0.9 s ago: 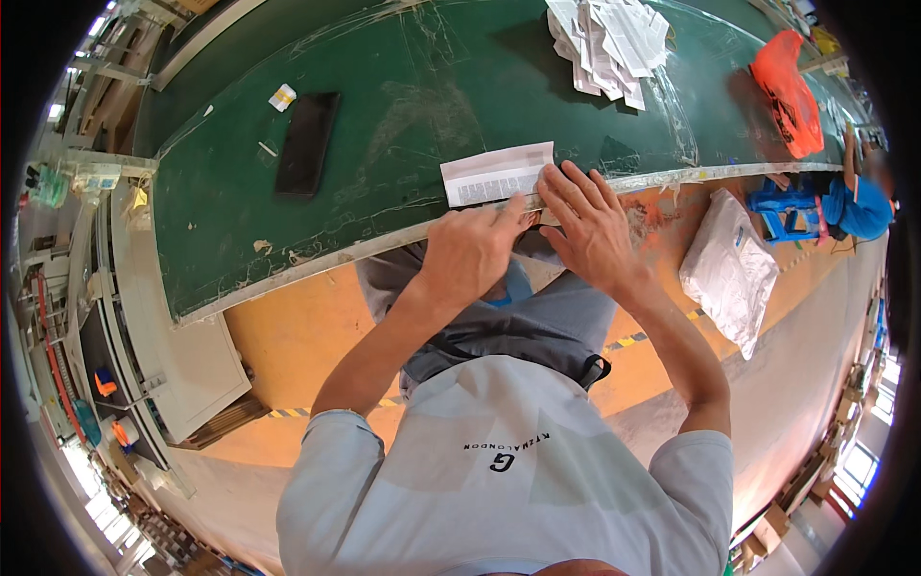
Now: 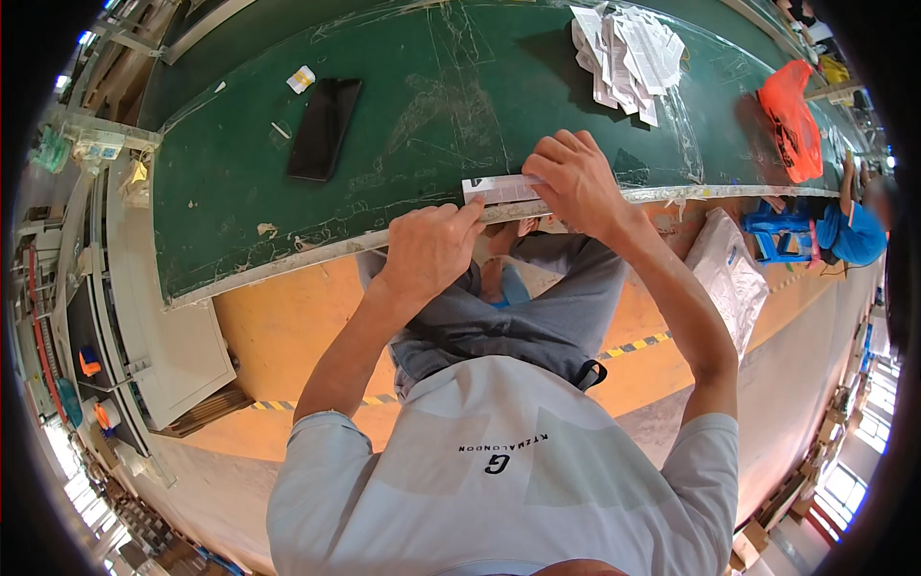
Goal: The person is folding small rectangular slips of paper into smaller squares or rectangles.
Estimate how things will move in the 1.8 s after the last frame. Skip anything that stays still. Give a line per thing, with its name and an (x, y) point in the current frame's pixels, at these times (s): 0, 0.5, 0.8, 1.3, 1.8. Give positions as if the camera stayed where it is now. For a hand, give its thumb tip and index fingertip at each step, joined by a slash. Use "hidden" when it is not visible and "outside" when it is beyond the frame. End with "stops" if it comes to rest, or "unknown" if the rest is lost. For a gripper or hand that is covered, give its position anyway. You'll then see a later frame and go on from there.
right hand: (536, 186)/(533, 171) (543, 213)/(537, 192) (536, 218)/(532, 196) (536, 242)/(534, 199) (532, 228)/(527, 186)

